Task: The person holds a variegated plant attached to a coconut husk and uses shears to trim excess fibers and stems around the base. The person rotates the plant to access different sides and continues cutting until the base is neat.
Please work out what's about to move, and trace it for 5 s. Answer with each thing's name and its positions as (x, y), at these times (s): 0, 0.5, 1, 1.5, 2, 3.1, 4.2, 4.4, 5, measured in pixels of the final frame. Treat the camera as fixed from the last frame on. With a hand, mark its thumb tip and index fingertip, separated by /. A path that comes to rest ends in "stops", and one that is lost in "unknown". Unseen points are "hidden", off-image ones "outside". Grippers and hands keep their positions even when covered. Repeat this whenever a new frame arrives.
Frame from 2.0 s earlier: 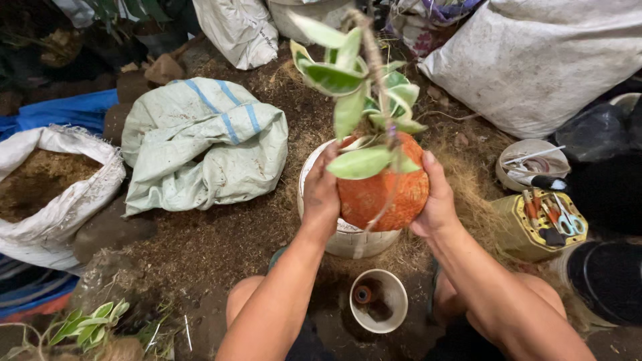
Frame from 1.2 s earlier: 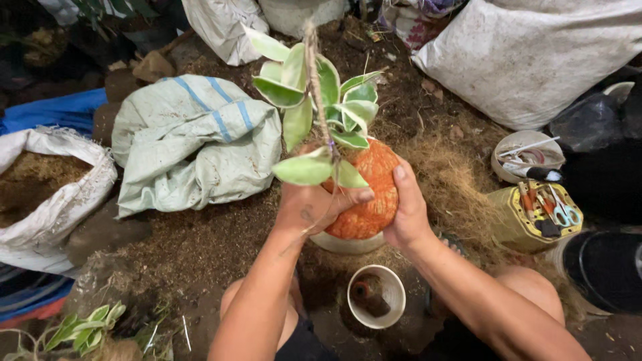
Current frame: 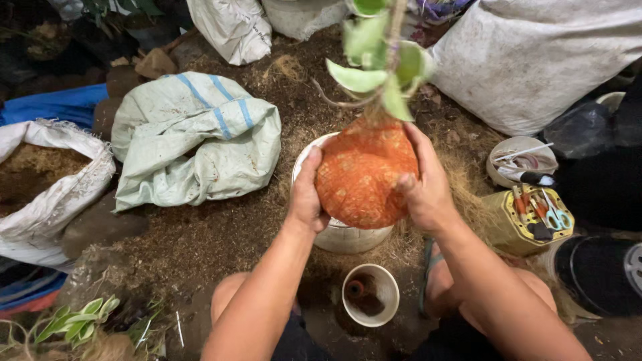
variegated plant in orange coconut husk ball: (366, 174) (372, 191) (378, 172) (372, 175) (372, 174) (369, 175) (367, 191) (366, 195) (374, 200)
left hand: (314, 151)/(337, 142) (331, 148)/(356, 157) (382, 202)/(331, 140) (326, 200)/(316, 137) (301, 168)/(341, 146) (323, 157)/(316, 135) (337, 163)/(353, 154) (329, 160)/(357, 158) (327, 166)/(354, 162)
right hand: (408, 183)/(411, 130) (396, 163)/(387, 149) (424, 146)/(390, 139) (435, 168)/(399, 141) (407, 214)/(413, 137) (407, 166)/(416, 129) (422, 147)/(396, 136) (408, 166)/(387, 144) (418, 189)/(395, 147)

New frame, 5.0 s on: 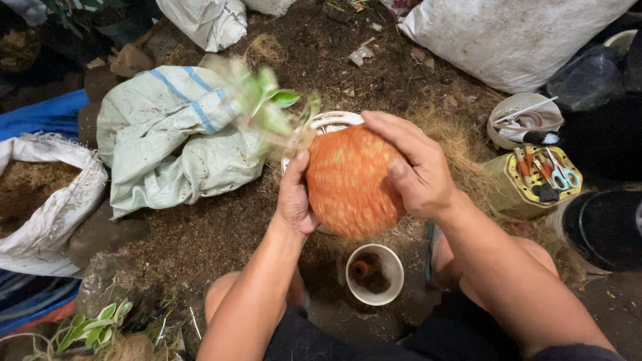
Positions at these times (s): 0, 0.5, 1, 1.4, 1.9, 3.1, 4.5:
variegated plant in orange coconut husk ball: (355, 180) (343, 162) (337, 158) (337, 160) (333, 156) (365, 148) (377, 152)
left hand: (305, 150)/(336, 142) (283, 154)/(320, 133) (279, 149)/(312, 128) (275, 138)/(319, 121) (266, 141)/(309, 117) (314, 158)/(306, 107) (333, 176)/(311, 113)
right hand: (394, 166)/(370, 122) (414, 125)/(383, 99) (409, 109)/(362, 113) (421, 99)/(362, 104) (436, 116)/(389, 93) (408, 109)/(366, 108) (435, 104)/(381, 92)

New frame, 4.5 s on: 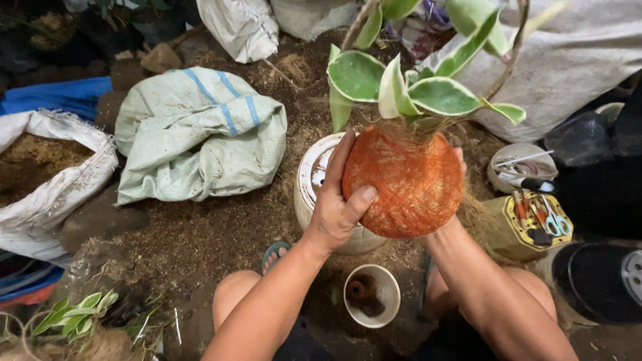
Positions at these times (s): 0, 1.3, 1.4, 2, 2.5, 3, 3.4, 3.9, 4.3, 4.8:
variegated plant in orange coconut husk ball: (404, 179) (388, 183) (377, 176) (386, 175) (373, 165) (378, 181) (387, 177) (371, 179) (368, 177) (373, 186)
left hand: (371, 193)/(350, 136) (377, 194)/(353, 149) (361, 179)/(344, 144) (386, 193)/(351, 127) (334, 179)/(326, 141) (326, 150)/(363, 148) (307, 162)/(342, 150) (330, 173)/(330, 150) (324, 174)/(329, 161) (328, 167)/(339, 158)
right hand: (460, 146)/(411, 128) (435, 148)/(403, 129) (421, 139)/(401, 133) (421, 177)/(410, 134) (385, 171)/(422, 133) (407, 171)/(409, 159) (431, 171)/(421, 138) (385, 176)/(389, 159) (354, 191)/(373, 161) (362, 200)/(389, 135)

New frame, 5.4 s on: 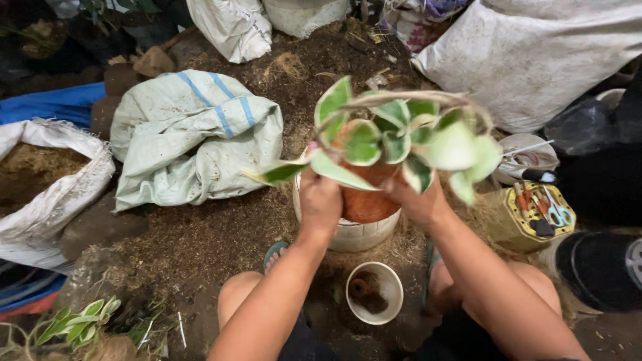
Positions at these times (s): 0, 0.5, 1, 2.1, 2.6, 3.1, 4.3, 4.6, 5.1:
variegated plant in orange coconut husk ball: (368, 175) (366, 181) (369, 177) (355, 173) (326, 144) (333, 157) (335, 235) (317, 247) (297, 260)
light blue handled scissors: (557, 211) (557, 211) (557, 211) (557, 211) (557, 211) (554, 206) (375, 263) (351, 268) (339, 281)
left hand: (336, 155)/(341, 143) (350, 155)/(333, 146) (334, 149)/(330, 150) (306, 171)/(318, 149) (286, 159)/(308, 122) (323, 141)/(335, 115) (304, 212)/(297, 193) (292, 227)/(289, 205) (323, 248)/(308, 204)
right hand: (378, 185)/(380, 147) (382, 170)/(379, 155) (390, 153)/(392, 146) (401, 146)/(384, 141) (420, 157)/(405, 135) (560, 211)/(569, 205) (363, 270)/(382, 237) (342, 281)/(353, 245) (338, 296)/(337, 257)

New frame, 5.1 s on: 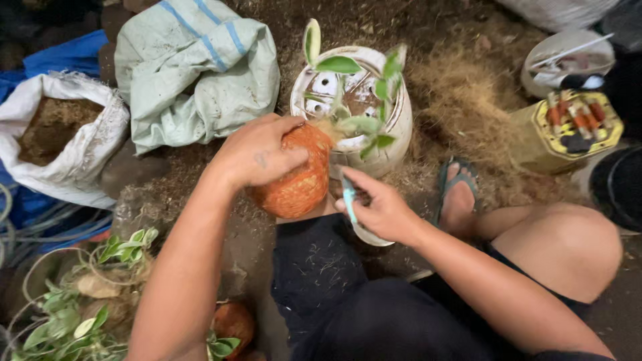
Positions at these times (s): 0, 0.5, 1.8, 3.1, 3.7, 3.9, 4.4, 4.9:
light blue handled scissors: (347, 194) (352, 194) (332, 186) (338, 170) (335, 176) (333, 176) (339, 163) (336, 158)
left hand: (313, 155)/(301, 115) (315, 163)/(290, 116) (276, 134)/(294, 111) (309, 122)/(304, 117) (309, 119)/(305, 116) (308, 120)/(303, 118) (306, 114)/(301, 112) (309, 118)/(306, 116)
right hand: (342, 205)/(341, 169) (347, 203)/(348, 177) (318, 193)/(337, 156) (327, 184)/(335, 150) (329, 188)/(336, 155) (328, 192)/(327, 163) (342, 181)/(347, 146) (340, 176)/(346, 139)

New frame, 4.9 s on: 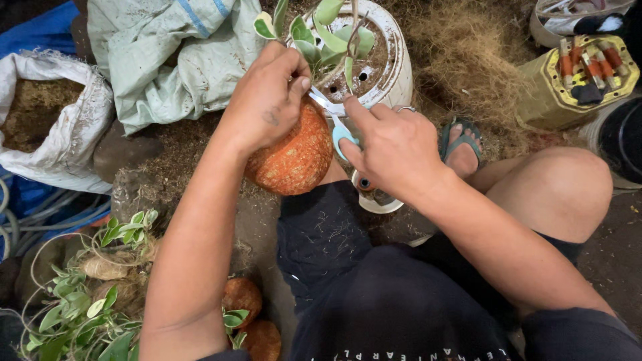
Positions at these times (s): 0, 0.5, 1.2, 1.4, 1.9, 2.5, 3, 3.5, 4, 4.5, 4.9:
variegated plant in orange coconut husk ball: (290, 148) (296, 146) (305, 144) (299, 146) (286, 152) (278, 165) (281, 166) stops
light blue handled scissors: (338, 124) (364, 149) (359, 151) (358, 160) (351, 157) (368, 147) (367, 153) (358, 158) (360, 156) stops
left hand: (305, 79)/(302, 77) (289, 60)/(284, 60) (273, 109)/(289, 98) (282, 139)/(266, 102) (306, 138)/(274, 103) (300, 170)/(264, 114) (302, 172)/(268, 117) (299, 173)/(266, 113) (299, 175)/(268, 115) (300, 178)/(271, 116) (304, 177)/(275, 116)
right hand: (343, 143)/(348, 101) (354, 161)/(359, 124) (345, 163)/(354, 123) (345, 168)/(349, 124) (345, 170)/(341, 128) (371, 159)/(363, 148) (372, 167)/(364, 147) (363, 172)/(359, 140) (363, 172)/(357, 148) (365, 169)/(357, 144) (366, 166)/(358, 145)

